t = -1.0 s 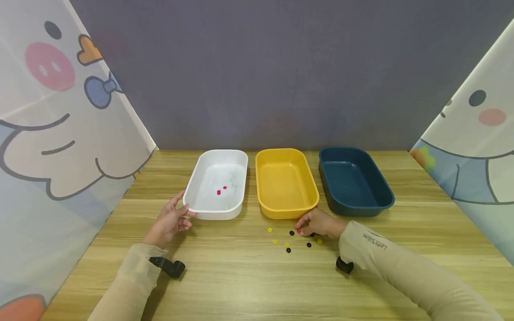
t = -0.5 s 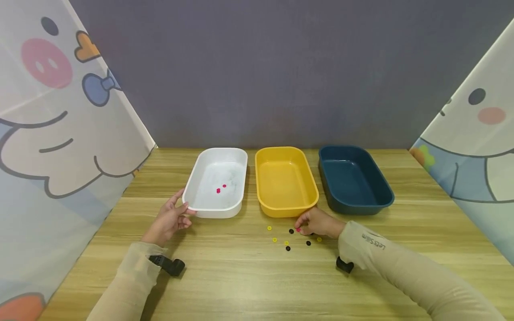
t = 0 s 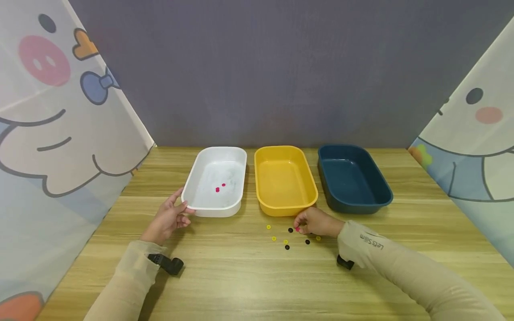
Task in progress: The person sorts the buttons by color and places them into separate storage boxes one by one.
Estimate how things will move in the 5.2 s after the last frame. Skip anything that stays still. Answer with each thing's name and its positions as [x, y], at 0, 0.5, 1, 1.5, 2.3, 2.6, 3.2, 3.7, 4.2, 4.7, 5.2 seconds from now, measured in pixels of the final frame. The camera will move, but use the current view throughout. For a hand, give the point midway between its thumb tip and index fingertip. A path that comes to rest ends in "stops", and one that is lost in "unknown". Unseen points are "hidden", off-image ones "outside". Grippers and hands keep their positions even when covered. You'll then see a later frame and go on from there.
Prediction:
small pink button: [297, 229] [297, 229] [299, 230] [299, 231] [297, 223] [294, 212] [278, 194] [264, 188] [245, 178] [228, 172] [209, 166]
right hand: [298, 237] [299, 237] [300, 237] [300, 238] [298, 229] [294, 217] [278, 198] [263, 191] [244, 182] [225, 175] [205, 167]

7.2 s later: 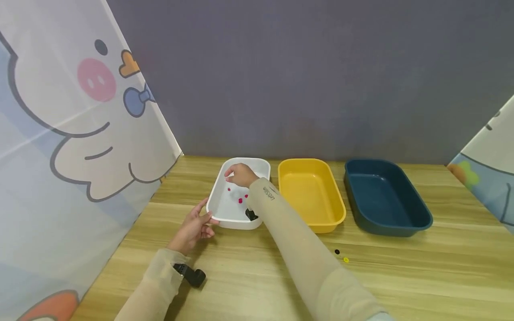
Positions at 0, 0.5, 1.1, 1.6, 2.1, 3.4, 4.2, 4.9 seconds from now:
right hand: [223, 179] [218, 179] [241, 197] [268, 222] [307, 252] [344, 261] [335, 266] [334, 270]

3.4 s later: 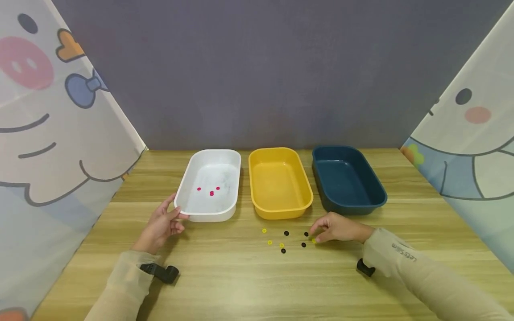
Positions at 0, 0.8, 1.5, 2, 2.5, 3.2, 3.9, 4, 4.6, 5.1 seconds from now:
small black button: [304, 244] [304, 244] [304, 245] [304, 245] [305, 244] [307, 243] [306, 218] [305, 212] [291, 188] [282, 176]
right hand: [314, 244] [306, 250] [305, 253] [306, 253] [307, 252] [309, 248] [307, 220] [306, 213] [293, 187] [283, 175]

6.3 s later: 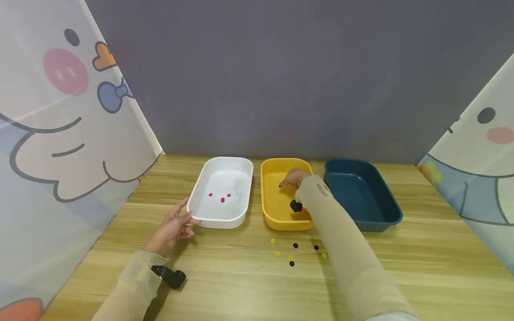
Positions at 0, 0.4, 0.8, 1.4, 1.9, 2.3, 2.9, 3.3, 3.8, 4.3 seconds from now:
small black button: [292, 263] [292, 263] [292, 263] [292, 263] [292, 263] [290, 260] [291, 262] [291, 259] [293, 251] [290, 246]
right hand: [285, 183] [283, 183] [278, 176] [277, 223] [286, 259] [291, 265] [294, 267] [298, 261] [299, 257] [298, 251]

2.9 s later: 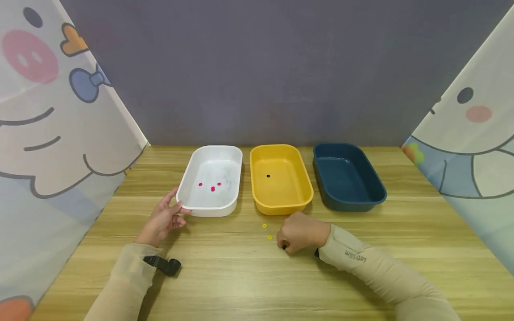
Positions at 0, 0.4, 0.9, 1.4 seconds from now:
small black button: [284, 247] [285, 244] [287, 237] [284, 232]
right hand: [288, 252] [291, 246] [293, 242] [291, 236]

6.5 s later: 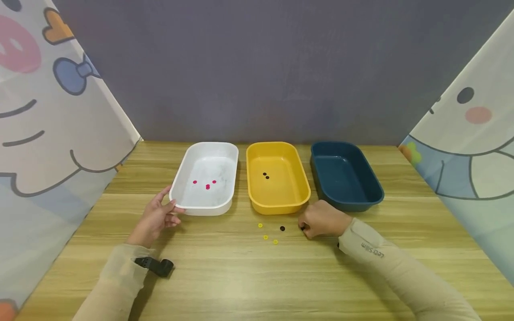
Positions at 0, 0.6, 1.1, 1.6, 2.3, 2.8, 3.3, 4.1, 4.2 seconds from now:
small black button: [303, 228] [301, 221] [301, 204] [302, 191] [283, 173] [269, 159] [268, 156] [263, 175] [264, 177]
right hand: [311, 234] [310, 226] [307, 208] [306, 194] [285, 176] [270, 161] [269, 159] [266, 180] [267, 181]

